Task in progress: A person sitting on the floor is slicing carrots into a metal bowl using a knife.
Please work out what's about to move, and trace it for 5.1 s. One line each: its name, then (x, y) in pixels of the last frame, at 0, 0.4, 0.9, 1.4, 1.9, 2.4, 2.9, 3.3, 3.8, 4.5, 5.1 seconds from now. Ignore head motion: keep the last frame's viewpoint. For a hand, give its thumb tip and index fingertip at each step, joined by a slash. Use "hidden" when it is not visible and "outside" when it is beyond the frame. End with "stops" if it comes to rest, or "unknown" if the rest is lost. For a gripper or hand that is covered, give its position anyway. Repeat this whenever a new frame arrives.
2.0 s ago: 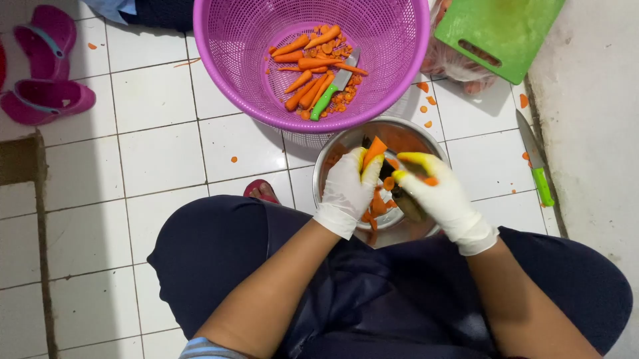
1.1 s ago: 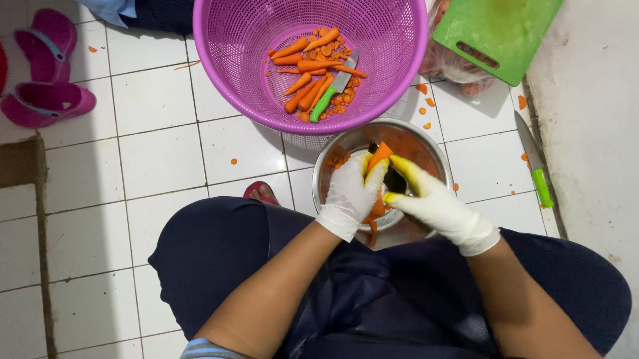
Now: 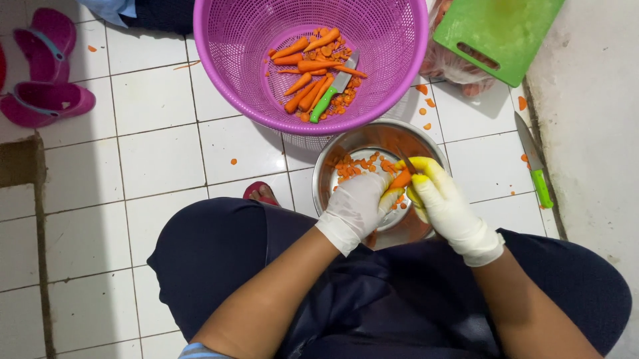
dark-bladed knife with wooden handle: (416, 179) (423, 197) (421, 197) (421, 198) (422, 193) (416, 195) (415, 197) (417, 206) (413, 204) stops
right hand: (421, 174)/(408, 161) (422, 174)/(407, 165) (423, 170)/(403, 166) (423, 174)/(406, 168) (428, 166)/(406, 175) (415, 173)/(401, 169) (417, 176)/(403, 166) (410, 171)/(402, 178) (409, 172)/(399, 179) (407, 175)/(399, 179) (402, 175)/(396, 178)

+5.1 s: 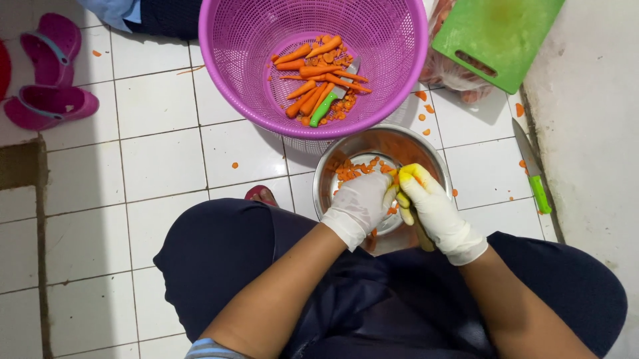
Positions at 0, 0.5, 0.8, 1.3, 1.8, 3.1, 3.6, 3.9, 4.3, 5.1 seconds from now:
dark-bladed knife with wooden handle: (412, 208) (412, 218) (408, 213) (431, 181) (467, 185) (427, 177) (398, 131) (376, 95) (365, 64) (456, 142)
thick peeled carrot: hidden hidden hidden (410, 182) hidden (400, 164) (387, 149) (363, 129) (325, 89) (389, 101)
left hand: (394, 192)/(386, 191) (394, 191)/(386, 192) (392, 191)/(387, 185) (320, 104)/(294, 61) (408, 202)/(401, 190) (410, 187)/(396, 162) (398, 169)/(377, 146) (385, 140)/(368, 124) (330, 85)/(339, 101) (391, 123)/(383, 95)
right hand: (403, 175)/(398, 179) (397, 178)/(394, 176) (402, 180)/(394, 172) (430, 198)/(425, 173) (465, 207)/(466, 172) (426, 192)/(422, 134) (404, 143)/(395, 123) (385, 115)/(384, 74) (382, 90)/(395, 65) (455, 123)/(432, 111)

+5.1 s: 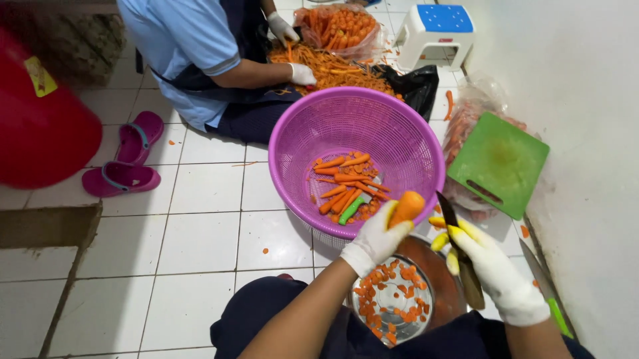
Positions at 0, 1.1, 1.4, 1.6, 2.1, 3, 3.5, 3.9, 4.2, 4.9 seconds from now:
dark-bladed knife with wooden handle: (459, 249) (458, 300) (448, 305) (457, 300) (441, 293) (433, 301) (437, 286) (491, 295) (455, 291) (435, 302)
thick peeled carrot: (405, 210) (449, 285) (442, 291) (450, 283) (430, 276) (424, 278) (434, 266) (419, 301) (410, 296) (412, 301)
left hand: (407, 228)/(401, 205) (463, 317)/(458, 280) (454, 322)/(429, 280) (465, 314)/(456, 280) (444, 305)/(440, 271) (442, 305)/(417, 285) (441, 282)/(433, 274) (417, 320)/(413, 304) (417, 315)/(403, 284) (419, 317)/(407, 293)
right hand: (457, 234)/(439, 223) (458, 316)/(463, 303) (443, 320)/(451, 302) (451, 318)/(451, 296) (443, 312)/(447, 298) (428, 312)/(430, 308) (441, 304)/(432, 292) (479, 304)/(475, 269) (452, 305)/(448, 289) (438, 310)/(433, 279)

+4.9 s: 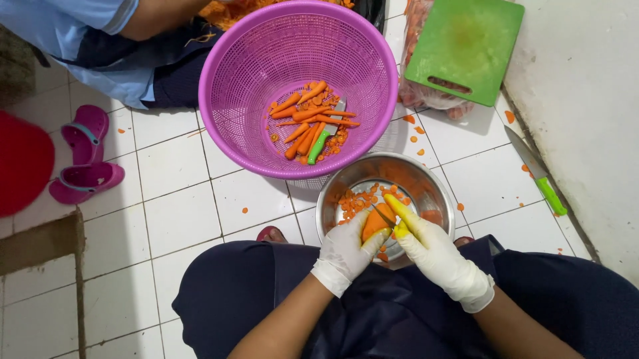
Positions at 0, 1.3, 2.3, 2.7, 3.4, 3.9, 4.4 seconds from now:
dark-bladed knife with wooden handle: (389, 221) (387, 221) (386, 216) (381, 196) (387, 216) (383, 193) (386, 215)
thick peeled carrot: (375, 224) (377, 216) (375, 213) (389, 231) (374, 210) (392, 228) (372, 210)
left hand: (383, 238)/(370, 217) (386, 233)/(369, 210) (386, 229)/(368, 206) (399, 245)/(382, 222) (384, 225)/(367, 203) (395, 244)/(383, 224) (381, 224)/(366, 203)
right hand: (391, 229)/(386, 198) (392, 231)/(389, 198) (393, 228)/(390, 200) (384, 209)/(382, 203) (395, 228)/(389, 200) (393, 199)/(390, 191) (396, 224)/(390, 194)

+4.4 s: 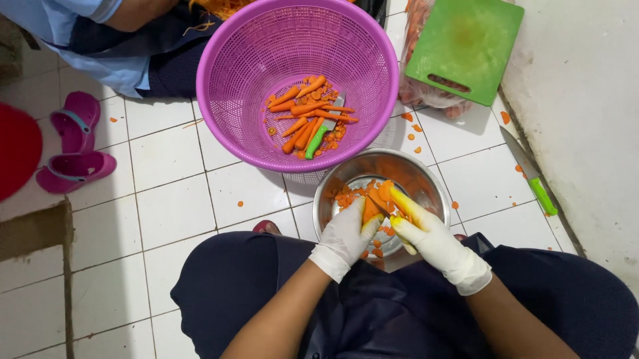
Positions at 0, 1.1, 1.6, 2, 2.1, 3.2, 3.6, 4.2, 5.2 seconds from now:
dark-bladed knife with wooden handle: (386, 213) (377, 197) (389, 214) (380, 210) (379, 209) (406, 216) (372, 208) (393, 228) (401, 221)
thick peeled carrot: (372, 208) (385, 221) (375, 209) (374, 209) (373, 209) (387, 212) (345, 194) (343, 195) (383, 209)
left hand: (381, 223)/(366, 202) (390, 236)/(376, 218) (382, 223)/(368, 201) (381, 225)/(367, 217) (380, 225)/(364, 217) (390, 230)/(379, 211) (364, 195)/(355, 194) (361, 199)/(354, 196) (384, 231)/(376, 212)
right hand: (396, 223)/(390, 193) (384, 208)/(383, 201) (401, 226)/(393, 192) (390, 221)/(387, 193) (387, 219)/(385, 193) (400, 190)/(393, 191) (380, 219)/(385, 201) (391, 219)/(389, 191) (388, 236)/(389, 184)

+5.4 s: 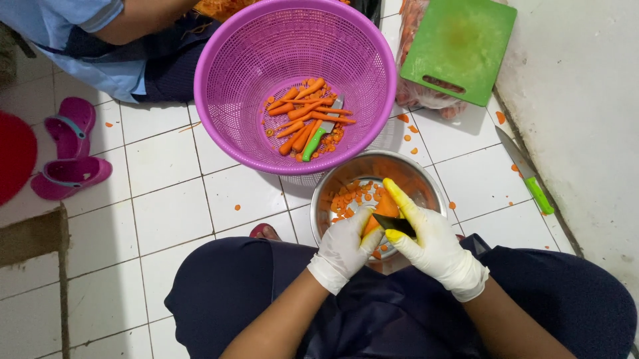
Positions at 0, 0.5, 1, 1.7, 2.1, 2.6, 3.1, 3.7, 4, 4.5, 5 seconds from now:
dark-bladed knife with wooden handle: (397, 224) (389, 210) (388, 220) (382, 216) (388, 212) (386, 222) (386, 221) (375, 203) (389, 225) (385, 223) (394, 216)
thick peeled carrot: (380, 212) (386, 237) (376, 213) (375, 218) (373, 220) (375, 216) (375, 218) (382, 236) (373, 219) (371, 220) (374, 225)
left hand: (382, 236)/(373, 219) (392, 251)/(382, 240) (380, 230)/(373, 219) (378, 236)/(375, 223) (381, 232)/(375, 221) (379, 234)/(375, 219) (382, 235)/(373, 225) (389, 247)/(380, 235) (381, 233)/(373, 212) (381, 238)/(380, 217) (381, 238)/(373, 219)
right hand: (384, 240)/(388, 184) (380, 224)/(385, 211) (383, 233)/(385, 184) (377, 232)/(379, 194) (380, 224)/(380, 191) (381, 238)/(384, 197) (381, 235)/(380, 196) (375, 220)/(376, 207) (377, 240)/(379, 219) (375, 237)/(374, 206) (384, 225)/(384, 191)

